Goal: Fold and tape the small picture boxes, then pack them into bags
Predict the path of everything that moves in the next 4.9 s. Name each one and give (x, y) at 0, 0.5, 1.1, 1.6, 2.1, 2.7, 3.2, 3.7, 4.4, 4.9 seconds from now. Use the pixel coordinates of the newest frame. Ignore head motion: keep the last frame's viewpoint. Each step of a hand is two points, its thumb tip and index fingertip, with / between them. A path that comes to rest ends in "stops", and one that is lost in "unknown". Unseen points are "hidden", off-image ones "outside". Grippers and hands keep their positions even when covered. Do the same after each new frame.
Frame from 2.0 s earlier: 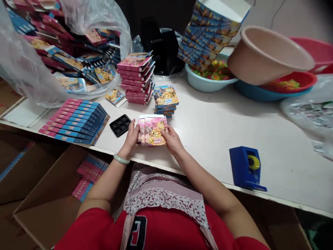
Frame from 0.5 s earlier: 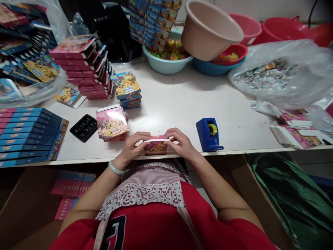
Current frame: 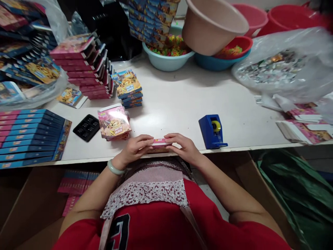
small pink picture box: (159, 144) (162, 134) (168, 136) (167, 142) (163, 122) (152, 95) stops
small pink picture box: (113, 122) (113, 122) (113, 122) (113, 122) (113, 122) (116, 123) (149, 136) (154, 143) (153, 143) (168, 137)
left hand: (151, 147)/(157, 142) (156, 135)/(156, 131) (161, 136)/(165, 132) (166, 140)/(174, 132) (139, 121)/(134, 111) (107, 125)/(101, 118) (141, 139)/(140, 129) (148, 138)/(148, 134) (147, 142)/(150, 138) (159, 137)/(161, 132)
right hand: (167, 145)/(164, 143) (197, 140)/(195, 134) (224, 145)/(223, 148) (172, 138)/(169, 130) (169, 117)/(169, 113) (128, 120)/(127, 115) (160, 132)/(156, 124) (163, 136)/(163, 134) (163, 140)/(159, 139) (224, 140)/(223, 139)

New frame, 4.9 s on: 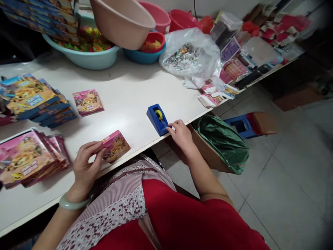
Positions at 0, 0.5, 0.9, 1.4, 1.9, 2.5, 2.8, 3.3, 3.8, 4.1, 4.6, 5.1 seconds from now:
small pink picture box: (114, 147) (114, 148) (114, 151) (106, 144) (84, 103) stops
small pink picture box: (22, 157) (22, 157) (22, 157) (22, 157) (32, 160) (41, 154) (102, 155) (104, 161) (105, 162) (103, 160) (111, 145) (113, 145)
left hand: (105, 151)/(103, 145) (106, 151)/(104, 145) (110, 152)/(113, 141) (83, 145)/(84, 135) (16, 166)/outside (26, 170)/outside (90, 166)/(82, 156) (91, 165)/(93, 160) (92, 170)/(94, 163) (93, 163)/(93, 157) (103, 149)/(101, 144) (104, 150)/(103, 145)
right hand: (168, 126)/(167, 126) (168, 134)/(169, 137) (115, 150)/(111, 140) (112, 138)/(110, 131) (93, 102)/(93, 97) (48, 151)/(44, 127) (111, 149)/(104, 143) (110, 154)/(108, 152) (113, 157)/(108, 158) (114, 153)/(106, 151) (167, 127)/(166, 127) (167, 133)/(168, 137)

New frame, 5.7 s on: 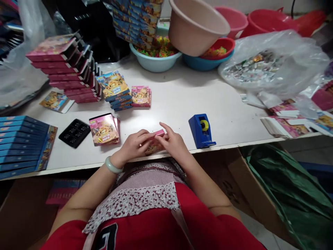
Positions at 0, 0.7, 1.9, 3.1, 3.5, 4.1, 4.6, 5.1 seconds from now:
small pink picture box: (153, 142) (140, 91) stops
small pink picture box: (103, 129) (105, 131) (141, 145) (150, 138) (152, 137) (152, 141) (155, 143) (147, 136)
left hand: (150, 141)/(159, 135) (98, 132)/(91, 126) (133, 142)/(135, 139) (143, 139)/(144, 134) (143, 137)/(142, 132) (147, 141)/(146, 136) (151, 143)/(160, 134) (136, 132)/(137, 125)
right hand: (156, 138)/(157, 124) (147, 94)/(149, 90) (149, 140)/(147, 136) (211, 138)/(210, 135) (215, 141)/(210, 142) (202, 149)/(199, 152) (155, 139)/(156, 125) (157, 133)/(156, 131)

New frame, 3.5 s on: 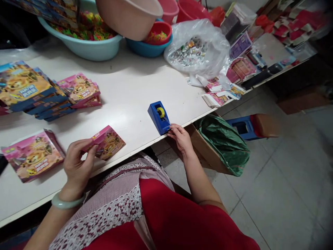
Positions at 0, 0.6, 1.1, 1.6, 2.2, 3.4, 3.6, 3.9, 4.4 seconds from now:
small pink picture box: (108, 143) (108, 147) (113, 148) (103, 143) (75, 87) stops
small pink picture box: (32, 155) (32, 155) (32, 155) (32, 155) (45, 157) (92, 164) (89, 164) (88, 164) (84, 167)
left hand: (96, 147)/(91, 142) (102, 149)/(97, 145) (107, 151)/(113, 138) (82, 144)/(80, 135) (33, 165)/(18, 159) (86, 165)/(83, 159) (77, 164)/(80, 159) (80, 163)/(77, 159) (78, 175)/(78, 169)
right hand: (171, 127)/(169, 128) (163, 137)/(162, 141) (111, 144)/(109, 128) (113, 137)/(113, 133) (81, 111)/(80, 108) (97, 155)/(97, 155) (99, 154)/(95, 156) (96, 154)/(93, 154) (102, 161)/(94, 162)

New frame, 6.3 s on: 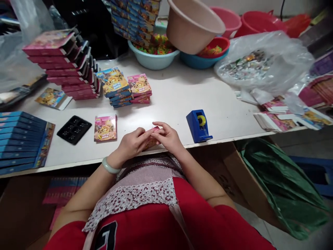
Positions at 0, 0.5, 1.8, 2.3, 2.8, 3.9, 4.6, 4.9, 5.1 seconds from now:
small pink picture box: (151, 138) (143, 130) (138, 84) stops
small pink picture box: (105, 128) (105, 128) (136, 136) (138, 145) (139, 149) (150, 132) (152, 137) (149, 133) (142, 114)
left hand: (148, 139)/(156, 130) (127, 126)/(126, 119) (130, 140)/(122, 126) (129, 138)/(131, 133) (134, 147)/(136, 143) (142, 134)/(142, 128) (149, 138)/(156, 129) (145, 132)/(149, 126) (123, 111)/(119, 104)
right hand: (150, 133)/(149, 124) (151, 130)/(151, 122) (145, 131)/(143, 124) (148, 135)/(147, 131) (147, 143)/(145, 142) (211, 133)/(208, 136) (153, 133)/(150, 127) (153, 132)/(155, 120) (153, 110)/(151, 102)

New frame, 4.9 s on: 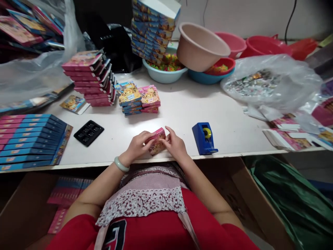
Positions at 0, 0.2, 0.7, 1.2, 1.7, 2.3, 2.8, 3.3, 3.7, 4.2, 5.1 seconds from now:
small pink picture box: (157, 141) (152, 123) (148, 94) (149, 92) (149, 92) (149, 92) (149, 92) (149, 92) (149, 92) (149, 92) hidden
small pink picture box: (83, 60) (83, 60) (97, 84) (114, 115) (150, 144) (150, 146) (150, 145) (165, 138) (165, 138) (165, 139) (151, 89)
left hand: (153, 140)/(157, 135) (135, 119)/(133, 112) unknown
right hand: (160, 140)/(163, 129) (162, 120)/(161, 112) (156, 93)/(157, 91) (134, 118)/(136, 103) (160, 137)/(156, 135) (157, 141)/(157, 142) (163, 145)/(160, 139) (217, 146)/(215, 146) (216, 148)/(214, 151) (174, 144)/(170, 140) (155, 87)/(157, 85)

